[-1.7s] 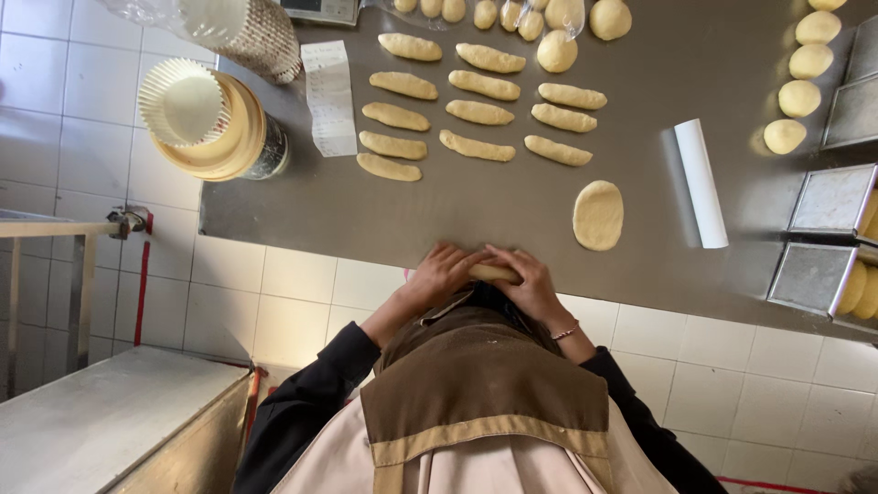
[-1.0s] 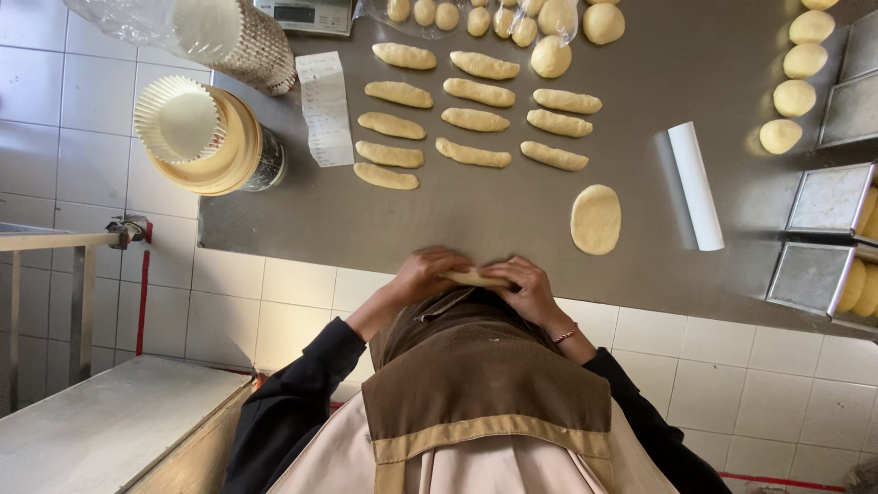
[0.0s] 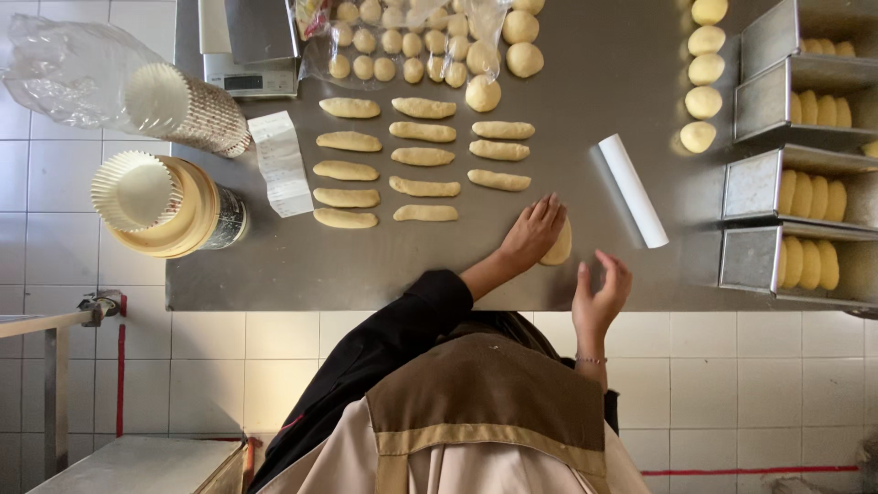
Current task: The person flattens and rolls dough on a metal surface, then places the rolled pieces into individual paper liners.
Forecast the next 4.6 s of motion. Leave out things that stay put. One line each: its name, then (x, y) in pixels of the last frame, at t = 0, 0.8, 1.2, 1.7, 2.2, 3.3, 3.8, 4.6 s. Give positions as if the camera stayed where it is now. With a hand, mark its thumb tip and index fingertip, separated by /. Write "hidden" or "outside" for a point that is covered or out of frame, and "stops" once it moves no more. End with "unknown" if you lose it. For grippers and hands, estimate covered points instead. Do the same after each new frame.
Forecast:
dough piece: (557, 239) (467, 258) (455, 262) (443, 257) (446, 257) (440, 265) (442, 270) (451, 289)
left hand: (551, 226)/(563, 202) (434, 266)/(436, 244) (438, 263)/(434, 238) (441, 291)/(441, 262) (443, 274)/(427, 247) (436, 298)/(436, 270) (439, 305)/(439, 277) (443, 301)/(443, 271)
right hand: (582, 268)/(597, 254) (501, 270)/(497, 263) (462, 256)/(470, 237) (447, 284)/(451, 260) (448, 276)/(461, 253) (441, 296)/(444, 274) (440, 300)/(448, 277) (446, 304)/(461, 267)

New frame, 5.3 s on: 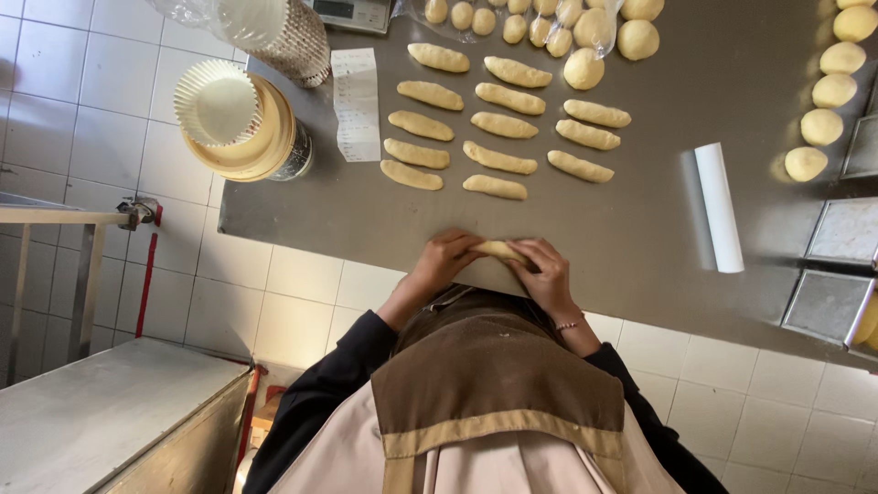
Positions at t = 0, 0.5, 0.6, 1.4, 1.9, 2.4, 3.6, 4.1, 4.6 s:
dough piece: (498, 250) (492, 250) (486, 254) (487, 255) (493, 254) (581, 201) (573, 210) stops
left hand: (481, 254)/(482, 240) (483, 253)/(489, 235) (475, 269)/(482, 237) (466, 269)/(481, 247) (493, 254)/(499, 242) (569, 201)/(575, 185) (314, 187)/(301, 168) unknown
right hand: (503, 259)/(505, 238) (492, 254)/(494, 237) (490, 265)/(494, 244) (496, 272)/(496, 251) (509, 261)/(507, 250) (620, 210)/(625, 201) outside outside outside

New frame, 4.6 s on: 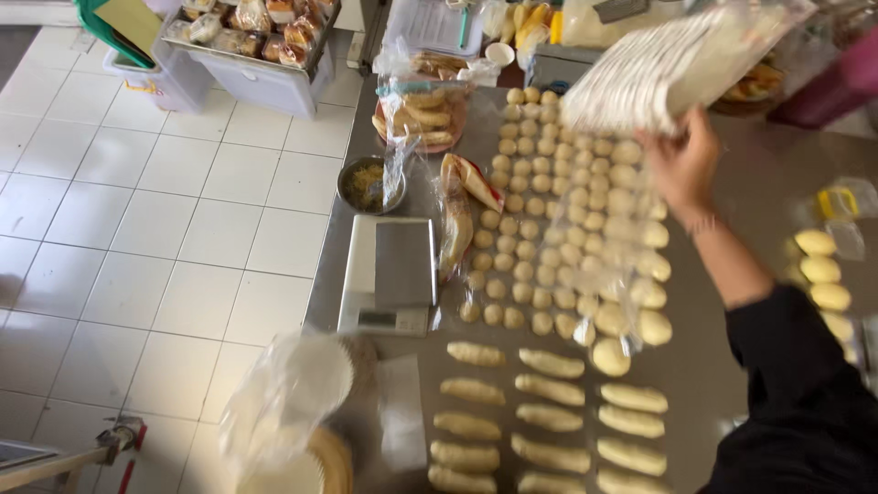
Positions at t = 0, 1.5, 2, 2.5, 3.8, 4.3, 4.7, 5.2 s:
plastic bag of oblong paper liners: (665, 71) outside outside outside outside outside outside outside
left hand: (410, 478)/(371, 460) outside outside outside outside outside outside outside
right hand: (642, 130)/(673, 139) outside outside outside outside outside outside outside

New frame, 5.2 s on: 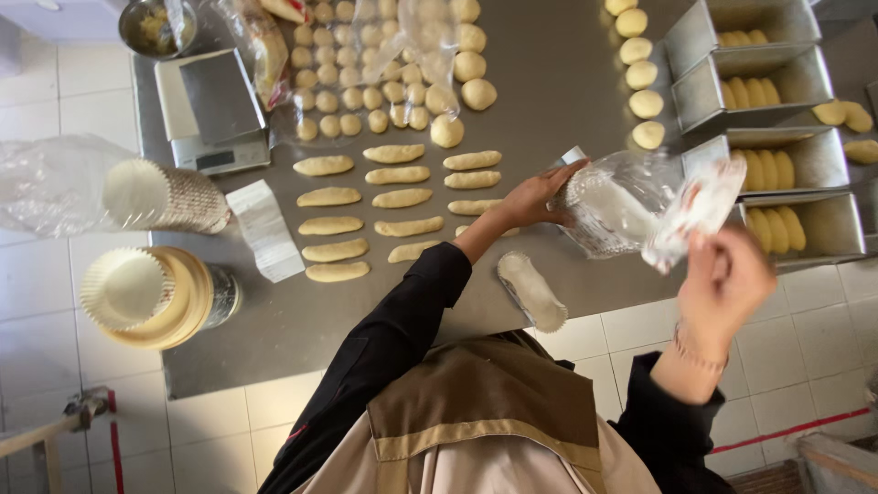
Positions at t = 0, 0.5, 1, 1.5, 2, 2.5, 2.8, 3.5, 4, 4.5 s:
dough roll: (338, 270) (338, 270) (338, 270) (338, 270) (338, 270) (346, 269) (346, 272) (359, 328) (367, 321) (376, 313)
plastic bag of oblong paper liners: (617, 206) (635, 204) stops
thin stack of oblong paper liners: (696, 213) (529, 277) (542, 273) (544, 268) (320, 336) (331, 337) (331, 337) (331, 337) (347, 319) (357, 315)
left hand: (569, 225)/(581, 160) (425, 301)/(416, 278) (431, 300)/(423, 267) (359, 305)/(354, 289) (357, 316)/(354, 304) (330, 280)/(327, 259) (335, 280)/(328, 268) (350, 343)/(350, 319) (353, 333)/(342, 327) (358, 316)/(352, 317)
right hand: (700, 234)/(694, 241) (504, 275)/(516, 263) (565, 262)/(585, 256) (560, 270)/(577, 253) (370, 334)/(360, 302) (375, 275)/(368, 257) (369, 273)/(370, 258) (389, 328)/(387, 317) (400, 322)/(411, 310) (404, 310)/(413, 299)

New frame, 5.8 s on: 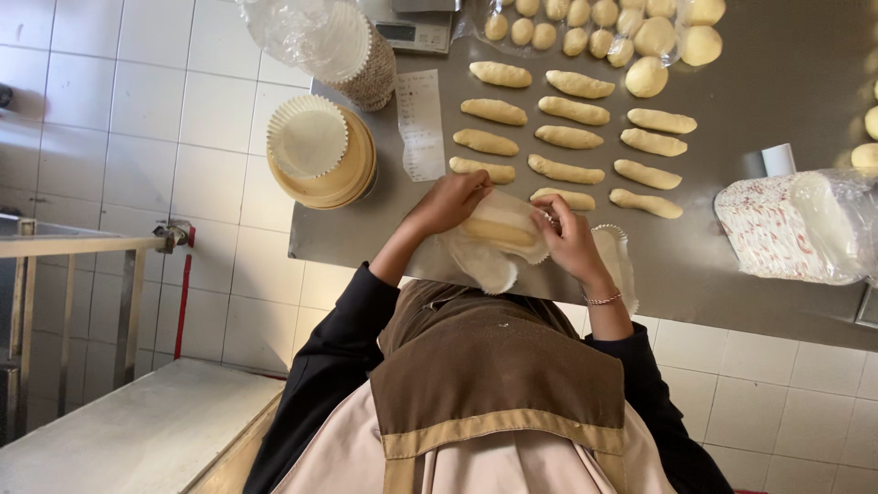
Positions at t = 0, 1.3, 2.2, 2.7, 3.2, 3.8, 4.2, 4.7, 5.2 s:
dough roll: (568, 198) (568, 198) (568, 198) (568, 198) (568, 198) (568, 198) (562, 203) (535, 239) (462, 243)
dough roll: (499, 232) (693, 246) stops
dough roll: (483, 169) (482, 175) (469, 257) (463, 258) (464, 256) (595, 234) (662, 269) stops
thin stack of oblong paper liners: (479, 261) (479, 261) (464, 263) (461, 262) (462, 263) (466, 255) stops
oblong paper liner: (503, 225) (700, 248) stops
oblong paper liner: hidden hidden hidden hidden hidden (601, 234) (671, 273) stops
left hand: (490, 188)/(491, 181) (458, 179)/(466, 163) (439, 243)/(453, 229) (431, 252)/(452, 228) (438, 233)/(444, 228) (542, 181)/(545, 171) (542, 221)/(550, 186) (529, 241)/(545, 227) (436, 241)/(444, 228)
right hand: (531, 218)/(530, 216) (504, 186)/(500, 171) (482, 273)/(498, 261) (490, 276)/(486, 257) (487, 262)/(493, 246) (628, 262)/(630, 242) (689, 297)/(705, 293) (524, 251)/(530, 220) (491, 260)/(494, 249)

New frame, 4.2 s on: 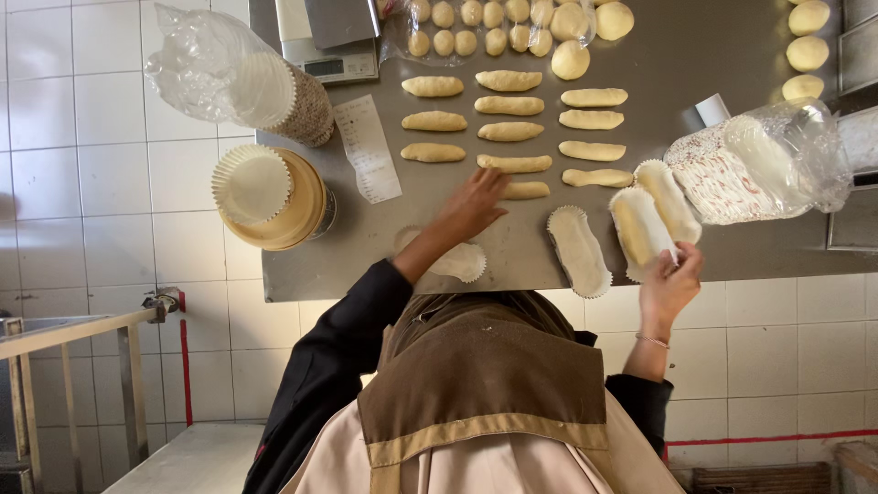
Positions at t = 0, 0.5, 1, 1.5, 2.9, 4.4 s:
dough roll: (521, 189) (499, 228) (432, 247) (433, 251) (436, 258) (650, 262)
thin stack of oblong paper liners: (446, 257) (446, 257) (446, 257) (434, 260) (436, 264) (423, 252)
left hand: (506, 211)/(506, 176) (491, 231)/(503, 215) (407, 250)/(412, 237) (400, 250)/(404, 249) (411, 246)/(418, 235) (549, 268)/(567, 255)
right hand: (664, 254)/(678, 247) (492, 242)/(491, 212) (464, 258)/(465, 247) (451, 271)/(463, 267) (460, 249)/(459, 240) (686, 279)/(673, 273)

